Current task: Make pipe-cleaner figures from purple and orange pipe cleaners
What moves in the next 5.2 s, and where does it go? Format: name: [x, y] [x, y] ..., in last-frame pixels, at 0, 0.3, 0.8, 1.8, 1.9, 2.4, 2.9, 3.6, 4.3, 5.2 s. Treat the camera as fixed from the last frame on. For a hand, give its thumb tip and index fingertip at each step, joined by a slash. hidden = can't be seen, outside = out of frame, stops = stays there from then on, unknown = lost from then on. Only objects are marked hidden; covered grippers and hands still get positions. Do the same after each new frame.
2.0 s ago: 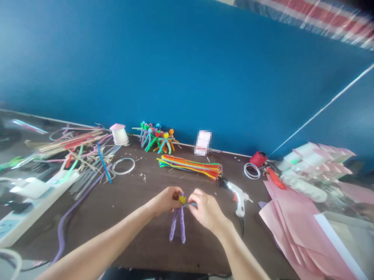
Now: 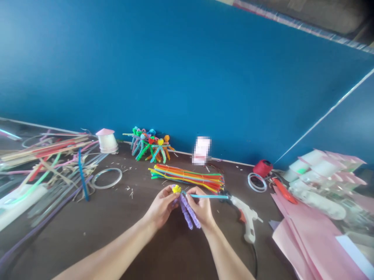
purple pipe-cleaner figure with yellow head: [182, 198] [182, 198] [182, 200] [181, 200] [182, 199] [181, 201] [182, 202] [184, 198] [183, 203] [182, 209]
light blue pipe cleaner: [208, 197] [207, 202] [206, 207] [203, 208] [204, 209] [202, 211] [202, 215] [207, 207] [203, 181] [196, 186]
left hand: [180, 193]/[177, 189] [181, 193]/[177, 189] [181, 193]/[178, 188] [181, 193]/[180, 188] [182, 193]/[179, 189] [182, 193]/[179, 190] [184, 194]/[181, 192] [185, 195]/[187, 194] [185, 199]/[186, 199] [183, 205]/[185, 204]
right hand: [187, 194]/[187, 198] [187, 196]/[185, 199] [186, 197]/[184, 197] [186, 198]/[184, 197] [186, 198]/[184, 197] [187, 196]/[184, 193] [189, 196]/[185, 196] [192, 195]/[188, 195] [190, 195]/[193, 203] [189, 201]/[190, 200]

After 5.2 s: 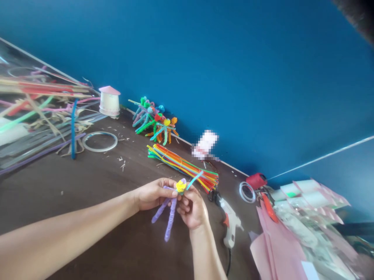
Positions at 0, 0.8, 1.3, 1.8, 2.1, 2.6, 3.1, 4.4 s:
purple pipe-cleaner figure with yellow head: [175, 198] [174, 205] [173, 196] [171, 193] [171, 194] [174, 195] [171, 187] [175, 200]
light blue pipe cleaner: [195, 179] [200, 178] [200, 188] [198, 192] [200, 193] [194, 172] [186, 160] [202, 183]
left hand: [178, 194]/[180, 194] [179, 205]/[186, 202] [181, 195]/[184, 193] [178, 187]/[176, 188] [178, 188]/[177, 186] [179, 189]/[178, 186] [176, 181]/[175, 179] [182, 193]/[184, 195]
right hand: [184, 192]/[185, 191] [185, 190]/[187, 191] [185, 190]/[186, 190] [183, 189]/[185, 189] [184, 187]/[182, 185] [184, 188]/[184, 181] [194, 170]/[203, 158] [188, 189]/[188, 188]

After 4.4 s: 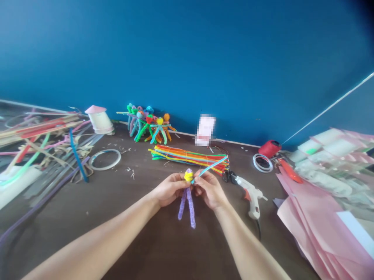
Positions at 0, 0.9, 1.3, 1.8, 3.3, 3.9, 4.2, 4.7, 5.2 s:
purple pipe-cleaner figure with yellow head: [188, 191] [183, 186] [188, 190] [185, 186] [184, 185] [187, 190] [184, 187] [183, 184] [186, 183]
light blue pipe cleaner: [209, 168] [203, 194] [217, 180] [215, 178] [210, 177] [213, 172] [210, 175] [207, 187] [213, 185]
left hand: [192, 184]/[195, 184] [187, 177]/[186, 178] [192, 183]/[193, 182] [191, 180]/[189, 179] [190, 178]/[188, 178] [194, 186]/[192, 186] [190, 180]/[188, 181] [189, 177]/[187, 178] [186, 178]/[190, 177]
right hand: [196, 178]/[197, 177] [190, 183]/[187, 186] [197, 179]/[196, 182] [194, 179]/[195, 184] [192, 180]/[192, 186] [198, 177]/[198, 184] [194, 178]/[198, 186] [195, 181]/[193, 183] [197, 178]/[195, 182]

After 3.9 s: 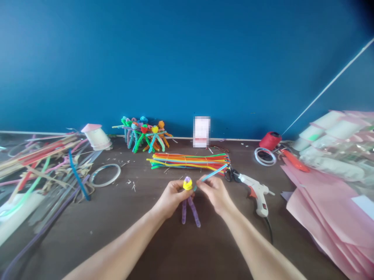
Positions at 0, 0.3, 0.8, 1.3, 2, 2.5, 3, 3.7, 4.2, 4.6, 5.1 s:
purple pipe-cleaner figure with yellow head: [188, 196] [184, 193] [184, 190] [185, 189] [183, 188] [183, 190] [181, 189] [182, 189] [185, 188] [186, 189] [190, 190]
light blue pipe cleaner: [212, 173] [210, 177] [208, 190] [214, 187] [207, 193] [207, 195] [210, 184] [212, 182] [210, 180] [206, 168] [218, 190]
left hand: [195, 190]/[193, 191] [190, 185]/[188, 186] [189, 182]/[187, 183] [185, 183]/[190, 182] [188, 182]/[187, 184] [189, 183]/[186, 189] [187, 182]/[186, 185] [188, 183]/[187, 185] [188, 187]/[190, 184] [190, 184]/[193, 186] [192, 185]/[194, 186]
right hand: [197, 181]/[199, 188] [194, 182]/[199, 191] [195, 185]/[193, 188] [197, 182]/[195, 186] [192, 187]/[188, 188] [194, 187]/[190, 191] [193, 185]/[193, 192] [197, 181]/[197, 183] [196, 183]/[193, 183] [197, 182]/[198, 188] [193, 183]/[194, 183]

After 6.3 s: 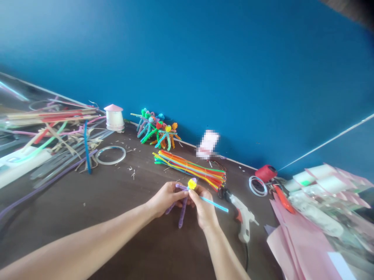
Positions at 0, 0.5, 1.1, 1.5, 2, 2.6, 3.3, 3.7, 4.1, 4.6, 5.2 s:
purple pipe-cleaner figure with yellow head: [187, 196] [183, 192] [181, 193] [182, 197] [179, 191] [180, 193] [180, 192] [179, 192] [180, 196] [176, 189] [179, 195]
light blue pipe cleaner: [213, 204] [205, 190] [205, 185] [196, 184] [194, 175] [189, 192] [182, 213] [196, 196] [204, 187] [202, 197] [204, 185]
left hand: [191, 191]/[189, 194] [188, 188]/[188, 190] [188, 188]/[185, 192] [190, 194]/[188, 196] [186, 187]/[184, 192] [187, 189]/[184, 193] [186, 186]/[181, 191] [187, 187]/[182, 192] [188, 192]/[187, 196] [185, 184]/[182, 188] [189, 191]/[183, 194]
right hand: [189, 190]/[189, 192] [193, 189]/[193, 189] [190, 192]/[189, 193] [192, 194]/[194, 202] [193, 195]/[190, 189] [191, 194]/[188, 195] [188, 198]/[188, 200] [188, 193]/[192, 197] [195, 191]/[196, 192] [188, 192]/[188, 196] [193, 190]/[195, 196]

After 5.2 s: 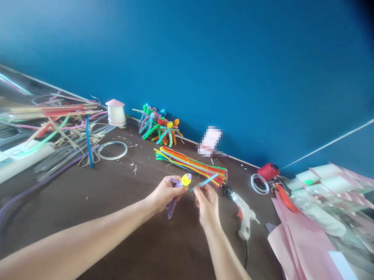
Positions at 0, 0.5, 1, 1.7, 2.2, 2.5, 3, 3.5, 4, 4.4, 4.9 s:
light blue pipe cleaner: [206, 182] [204, 190] [204, 194] [206, 190] [203, 193] [201, 194] [202, 196] [207, 194] [201, 197] [212, 196] [211, 194]
left hand: [190, 188]/[184, 190] [186, 182]/[185, 187] [187, 182]/[182, 184] [188, 185]/[185, 188] [186, 183]/[182, 185] [185, 181]/[181, 184] [187, 182]/[182, 185] [189, 188]/[184, 192] [188, 183]/[183, 184] [191, 190]/[192, 189] [186, 185]/[190, 184]
right hand: [195, 186]/[196, 192] [190, 187]/[192, 192] [189, 190]/[189, 196] [194, 187]/[194, 193] [189, 189]/[190, 197] [188, 190]/[189, 197] [190, 188]/[190, 192] [192, 188]/[194, 195] [188, 189]/[189, 186] [198, 186]/[200, 190] [196, 184]/[198, 188]

